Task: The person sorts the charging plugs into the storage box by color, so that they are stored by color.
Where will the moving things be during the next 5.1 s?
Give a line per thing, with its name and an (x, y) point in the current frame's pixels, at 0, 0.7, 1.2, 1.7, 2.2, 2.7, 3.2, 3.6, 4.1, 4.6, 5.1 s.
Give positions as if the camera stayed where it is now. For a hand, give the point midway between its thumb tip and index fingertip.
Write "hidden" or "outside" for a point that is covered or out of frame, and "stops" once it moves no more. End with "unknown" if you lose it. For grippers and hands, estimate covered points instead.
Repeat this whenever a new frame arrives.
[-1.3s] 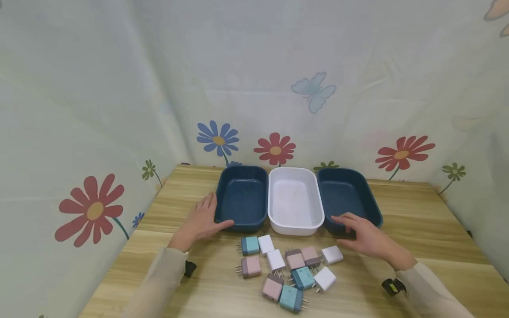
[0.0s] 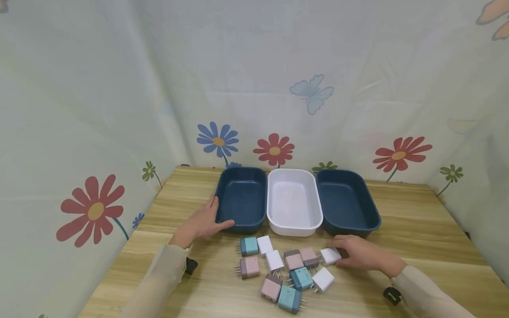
white charging plug: (331, 255) (329, 250) (317, 233) (299, 220) (287, 212) (277, 207) (266, 202) (261, 199) (259, 194) (257, 192) (256, 191)
right hand: (324, 253) (322, 248) (310, 233) (294, 221) (283, 214) (273, 208) (262, 203) (257, 200) (255, 194) (253, 192) (253, 190)

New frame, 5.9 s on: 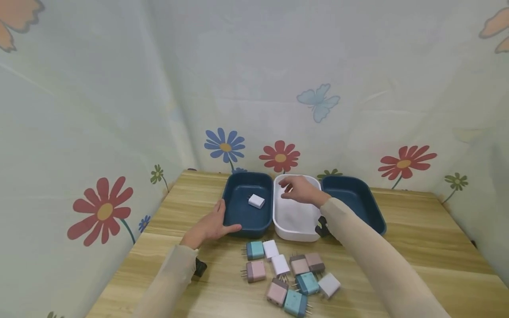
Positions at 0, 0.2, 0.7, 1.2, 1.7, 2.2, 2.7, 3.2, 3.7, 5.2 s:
white charging plug: (329, 284) (329, 284) (329, 284) (329, 284) (329, 284) (329, 285) (332, 284) (333, 270) (326, 257) (280, 213)
right hand: (274, 190) (280, 195) (300, 219) (316, 253) (323, 275) (322, 279) (325, 280) (326, 265) (319, 255) (276, 213)

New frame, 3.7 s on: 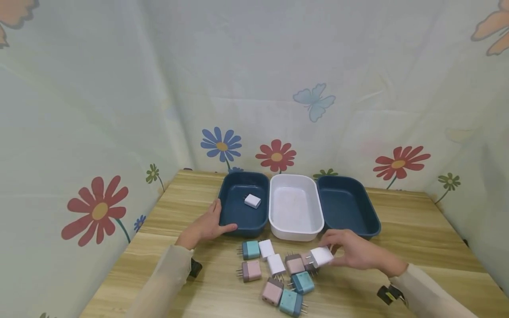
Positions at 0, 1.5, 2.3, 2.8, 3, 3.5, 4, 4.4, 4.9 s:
white charging plug: (321, 256) (276, 213) (258, 206) (256, 206) (256, 206) (257, 204) (253, 215) stops
right hand: (314, 254) (272, 213) (255, 206) (253, 205) (253, 204) (254, 203) (263, 200) (275, 208) (278, 229)

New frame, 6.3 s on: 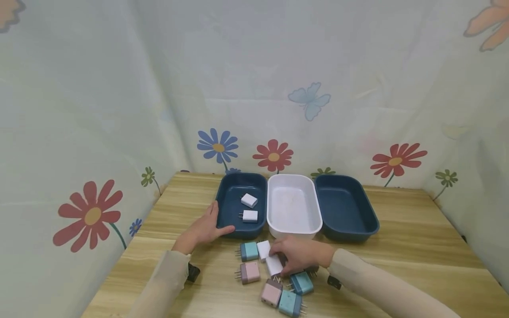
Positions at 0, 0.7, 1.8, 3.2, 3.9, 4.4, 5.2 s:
white charging plug: (274, 265) (270, 262) (266, 240) (253, 218) (253, 218) (251, 224) (251, 224)
right hand: (270, 263) (267, 260) (261, 241) (247, 218) (247, 217) (251, 216) (262, 235)

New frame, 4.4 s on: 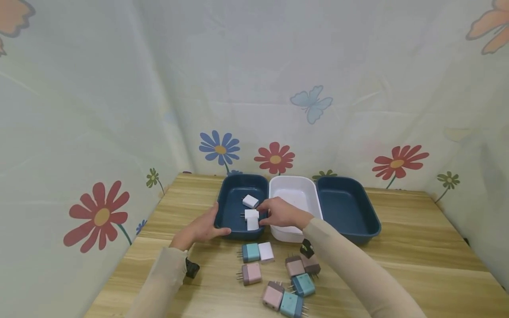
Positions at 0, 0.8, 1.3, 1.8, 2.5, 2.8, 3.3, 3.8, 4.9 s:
white charging plug: (266, 252) (266, 252) (266, 252) (266, 253) (265, 258) (265, 257) (264, 255) (258, 243) (247, 217)
right hand: (253, 216) (263, 234) (263, 250) (260, 251) (258, 257) (259, 257) (257, 253) (252, 243) (243, 217)

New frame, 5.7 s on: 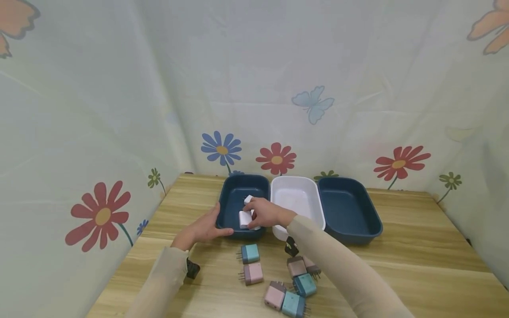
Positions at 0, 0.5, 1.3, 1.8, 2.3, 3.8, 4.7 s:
teal charging plug: (251, 254) (251, 254) (251, 254) (251, 254) (251, 254) (252, 252) (262, 247)
left hand: (222, 214) (222, 214) (223, 213) (234, 216) (253, 239) (249, 249) (261, 242)
right hand: (240, 219) (239, 213) (273, 200) (293, 209) (301, 215) unknown

